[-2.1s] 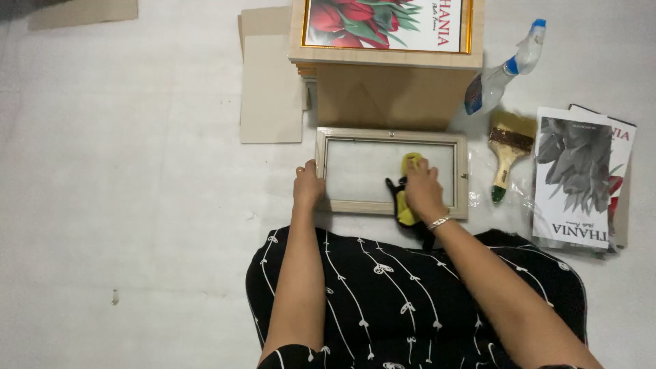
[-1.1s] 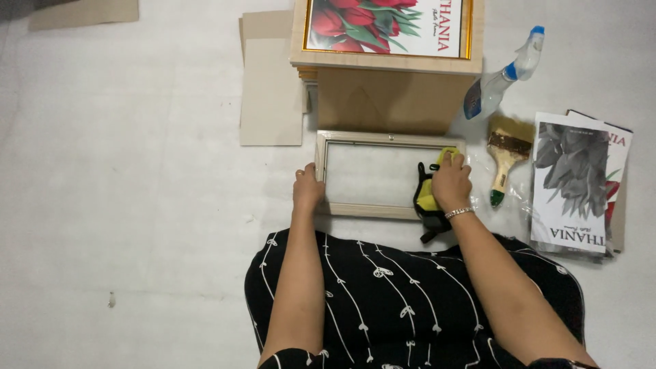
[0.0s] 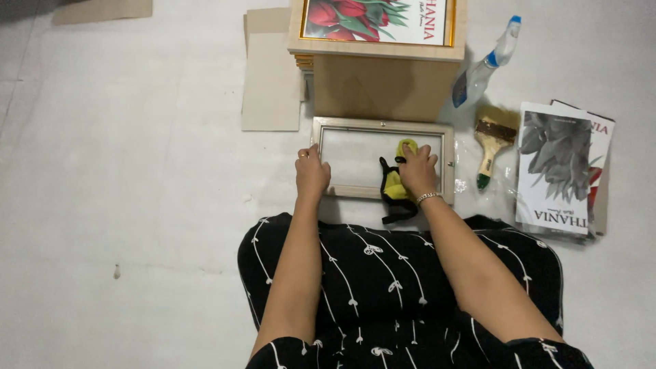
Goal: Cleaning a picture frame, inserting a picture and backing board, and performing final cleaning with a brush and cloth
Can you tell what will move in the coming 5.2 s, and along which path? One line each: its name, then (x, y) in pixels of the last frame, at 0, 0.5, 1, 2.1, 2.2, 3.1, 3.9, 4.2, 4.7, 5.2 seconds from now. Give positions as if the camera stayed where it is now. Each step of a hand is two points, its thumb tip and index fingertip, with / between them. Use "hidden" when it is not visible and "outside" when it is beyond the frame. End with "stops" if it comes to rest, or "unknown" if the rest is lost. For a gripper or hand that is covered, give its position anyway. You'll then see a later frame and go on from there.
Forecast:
yellow cloth with black trim: (399, 180) (404, 160) (411, 150) (331, 182) (350, 182) (352, 176) (327, 163) (388, 167) (360, 168) (338, 168)
left hand: (325, 166)/(316, 147) (349, 151)/(340, 131) (417, 118)/(412, 106) (352, 180)/(354, 177) (372, 180)/(373, 177) (373, 176)/(379, 172) (345, 154)/(347, 147) (412, 162)/(416, 155) (380, 152)/(378, 145) (361, 157)/(362, 148)
right hand: (402, 166)/(405, 147) (420, 139)/(437, 124) (432, 113)/(443, 99) (461, 166)/(461, 159) (456, 165)/(458, 157) (451, 177)/(458, 163) (449, 174)/(460, 159) stops

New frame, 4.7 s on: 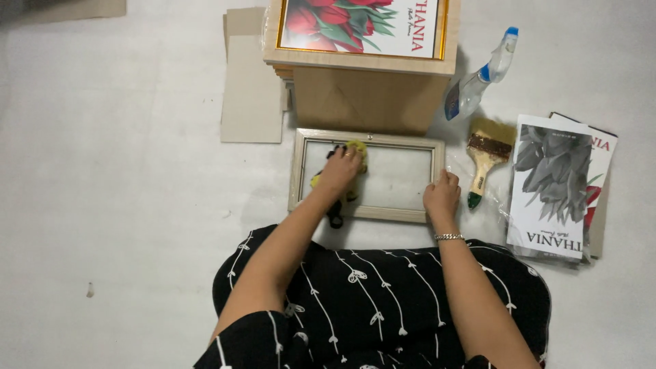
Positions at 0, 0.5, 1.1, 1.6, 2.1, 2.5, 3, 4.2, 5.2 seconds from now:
yellow cloth with black trim: (341, 176) (318, 177) (331, 175) (407, 172) (326, 176) (349, 183) (379, 181) (375, 188) (388, 189)
left hand: (358, 163)/(357, 156) (339, 168)/(340, 159) (346, 163)/(335, 146) (428, 170)/(433, 157) (338, 163)/(339, 151) (365, 167)/(364, 158) (403, 183)/(406, 170) (393, 194)/(402, 191) (418, 194)/(424, 193)

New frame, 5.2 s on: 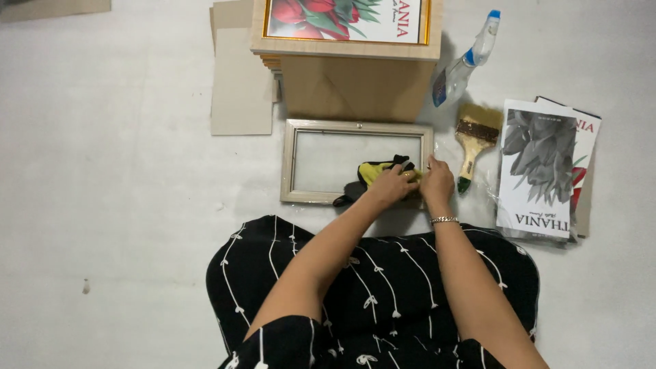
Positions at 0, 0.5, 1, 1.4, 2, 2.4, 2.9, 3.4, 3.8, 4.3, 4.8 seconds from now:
yellow cloth with black trim: (380, 180) (282, 177) (380, 183) (309, 176) (365, 171) (330, 166) (349, 166) (337, 171) (316, 171) (392, 163) (307, 169)
left hand: (409, 184)/(416, 183) (303, 184)/(309, 181) (411, 190)/(413, 190) (328, 180)/(335, 178) (391, 178)/(397, 173) (350, 167)/(354, 160) (373, 158)/(374, 147) (350, 154)/(349, 144) (322, 148)/(312, 140) (416, 160)/(418, 150) (321, 156)/(321, 141)

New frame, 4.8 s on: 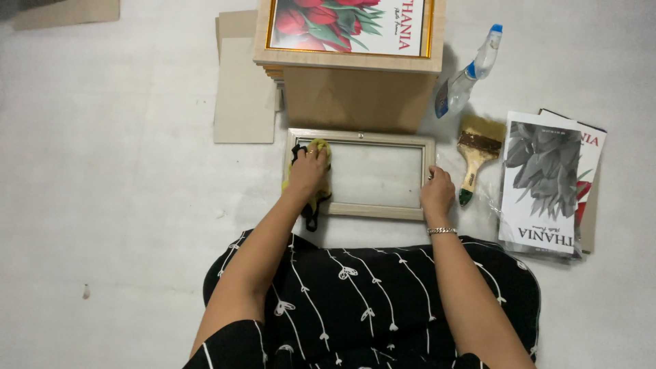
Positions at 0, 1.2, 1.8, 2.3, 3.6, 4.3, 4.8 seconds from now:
yellow cloth with black trim: (309, 176) (300, 184) (383, 193) (300, 199) (347, 197) (390, 164) (365, 196)
left hand: (323, 163)/(323, 149) (317, 173)/(318, 165) (403, 195)/(406, 191) (320, 185)/(319, 177) (361, 201)/(369, 197) (414, 168)/(417, 154) (389, 210)/(391, 198)

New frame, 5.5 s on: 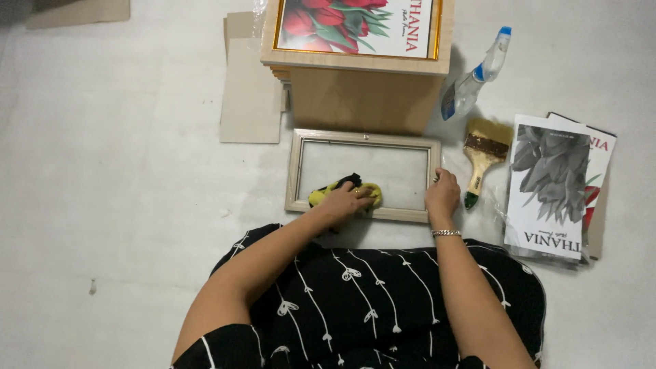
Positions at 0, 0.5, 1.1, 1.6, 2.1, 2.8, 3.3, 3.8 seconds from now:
yellow cloth with black trim: (344, 197) (339, 172) (330, 172) (321, 196) (318, 204) (319, 193) stops
left hand: (366, 212)/(372, 198) (362, 176)/(365, 161) (354, 165)/(352, 147) (338, 187)/(340, 171) (335, 194)/(330, 178) (334, 174)/(321, 161) (330, 164)/(320, 151) (337, 170)/(319, 158)

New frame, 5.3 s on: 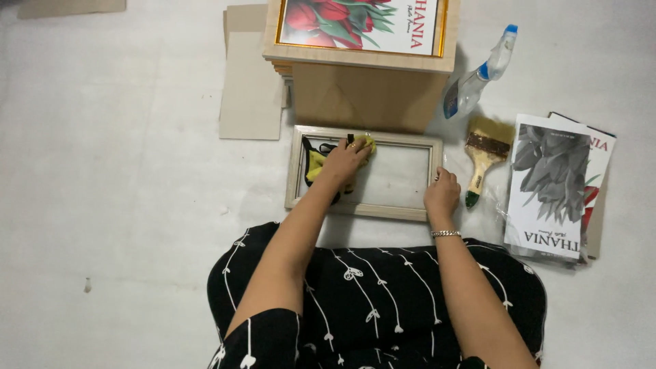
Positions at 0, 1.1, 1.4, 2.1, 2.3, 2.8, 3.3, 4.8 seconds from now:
yellow cloth with black trim: (335, 164) (371, 193) (378, 166) (380, 185) (383, 164) (350, 185) (336, 193) (300, 206)
left hand: (365, 162)/(371, 147) (398, 203)/(407, 200) (406, 166)/(413, 158) (407, 188)/(416, 184) (410, 161)/(421, 154) (376, 188)/(386, 183) (364, 202)/(371, 193) (319, 198)/(315, 184)

